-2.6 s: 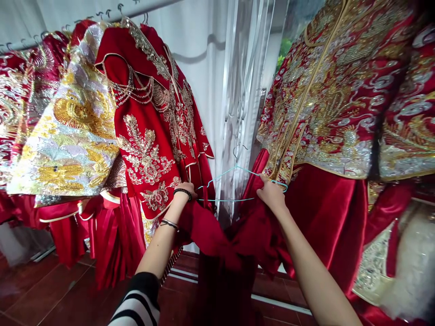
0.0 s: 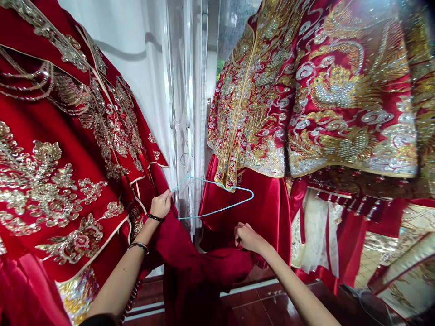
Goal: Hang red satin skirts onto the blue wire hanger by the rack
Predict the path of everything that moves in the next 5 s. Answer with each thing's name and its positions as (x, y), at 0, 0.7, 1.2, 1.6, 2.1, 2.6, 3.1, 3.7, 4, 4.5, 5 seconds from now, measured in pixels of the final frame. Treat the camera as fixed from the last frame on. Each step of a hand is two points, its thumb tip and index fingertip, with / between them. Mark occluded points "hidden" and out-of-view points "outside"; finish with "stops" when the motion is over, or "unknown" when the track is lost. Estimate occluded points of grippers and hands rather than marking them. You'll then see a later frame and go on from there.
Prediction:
right hand: (244, 243)/(236, 249) (229, 222)/(229, 227) (226, 222)/(225, 223) (233, 220)/(232, 216) (246, 211)/(246, 195) (252, 198)/(266, 182) (226, 189)/(227, 182) (229, 178)/(224, 179) (222, 217)/(226, 219) (221, 220)/(222, 223) (233, 203)/(236, 206)

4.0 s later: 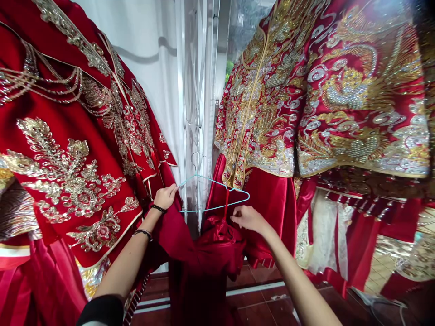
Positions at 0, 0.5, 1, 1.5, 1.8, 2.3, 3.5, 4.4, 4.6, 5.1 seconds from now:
dark red satin garment: (200, 268) (201, 269) (201, 265) (203, 257) (202, 256) (200, 264) (202, 259) (199, 262) (197, 261) (196, 257)
left hand: (177, 188)/(176, 194) (177, 188)/(176, 194) (176, 189)/(175, 193) (177, 187)/(175, 193) (177, 188)/(176, 193) (177, 188)/(175, 194) (179, 190)/(178, 195) (194, 250)/(195, 231) (191, 233)/(188, 233) (192, 217)/(190, 219)
right hand: (231, 214)/(234, 217) (229, 217)/(230, 221) (241, 201)/(244, 204) (249, 195)/(249, 191) (234, 186)/(234, 186) (229, 191)/(232, 193) (230, 182)/(235, 185) (205, 241)/(203, 229) (211, 232)/(208, 231) (203, 220)/(201, 221)

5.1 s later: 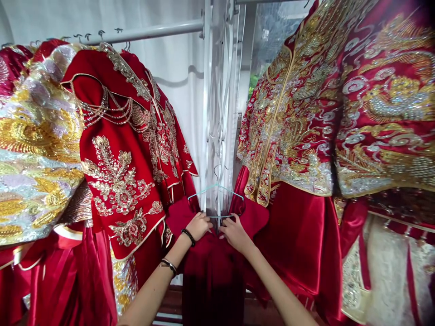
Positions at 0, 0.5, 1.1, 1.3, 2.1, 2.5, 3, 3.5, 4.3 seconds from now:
left hand: (212, 227)/(210, 229) (201, 210)/(202, 199) (197, 200)/(194, 206) (197, 201)/(194, 206) (197, 202)/(195, 208) (197, 202)/(195, 208) (197, 202)/(195, 208) (196, 203)/(195, 209) (179, 216)/(179, 203)
right hand: (223, 232)/(221, 232) (232, 205)/(231, 196) (237, 196)/(236, 201) (237, 196)/(236, 201) (239, 198)/(237, 202) (239, 198)/(237, 202) (239, 199)/(237, 202) (239, 198)/(237, 201) (236, 200)/(234, 202)

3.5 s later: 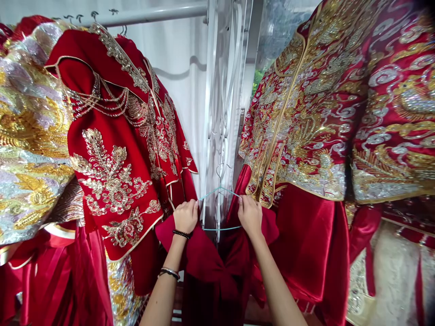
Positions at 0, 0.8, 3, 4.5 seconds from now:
dark red satin garment: (217, 277) (212, 274) (210, 272) (217, 288)
light blue wire hanger: (220, 208) (215, 208) (213, 208) (204, 206)
left hand: (196, 203)/(194, 209) (177, 216)/(178, 202) unknown
right hand: (241, 199)/(238, 202) (237, 201)/(235, 203) (242, 205)/(237, 206) (235, 224)/(240, 216)

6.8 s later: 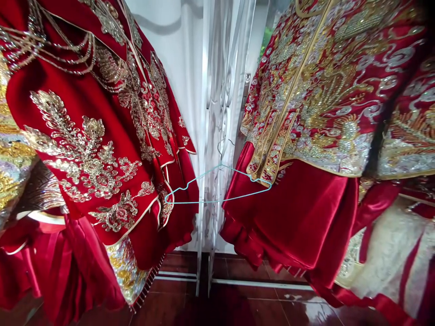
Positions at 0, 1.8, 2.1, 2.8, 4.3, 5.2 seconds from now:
dark red satin garment: hidden hidden hidden (225, 300) (186, 293) (185, 279)

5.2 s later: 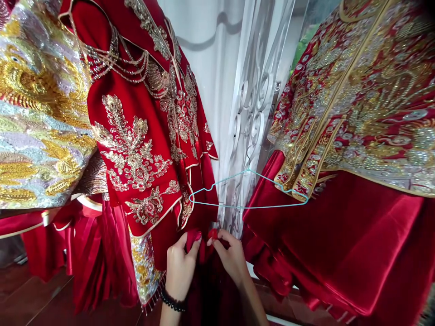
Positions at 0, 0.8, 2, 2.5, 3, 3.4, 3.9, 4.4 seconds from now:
dark red satin garment: (207, 285) (211, 287) (205, 282) (207, 277) (205, 272) (201, 267) (214, 277) (213, 278)
light blue wire hanger: (247, 190) (247, 190) (247, 193) (249, 194) (249, 198) (249, 196) (257, 196) (263, 194)
left hand: (200, 239)/(200, 237) (208, 247)/(216, 246) (199, 211)/(188, 201) (210, 203)/(206, 202) (210, 198)/(201, 197) (210, 198)/(206, 195) (204, 205)/(197, 198) (197, 221)/(196, 222)
right hand: (214, 240)/(213, 246) (217, 232)/(219, 211) (223, 225)/(220, 210) (224, 231)/(223, 215) (217, 231)/(216, 217) (217, 227)/(219, 222) (230, 230)/(229, 223) (238, 235)/(237, 217)

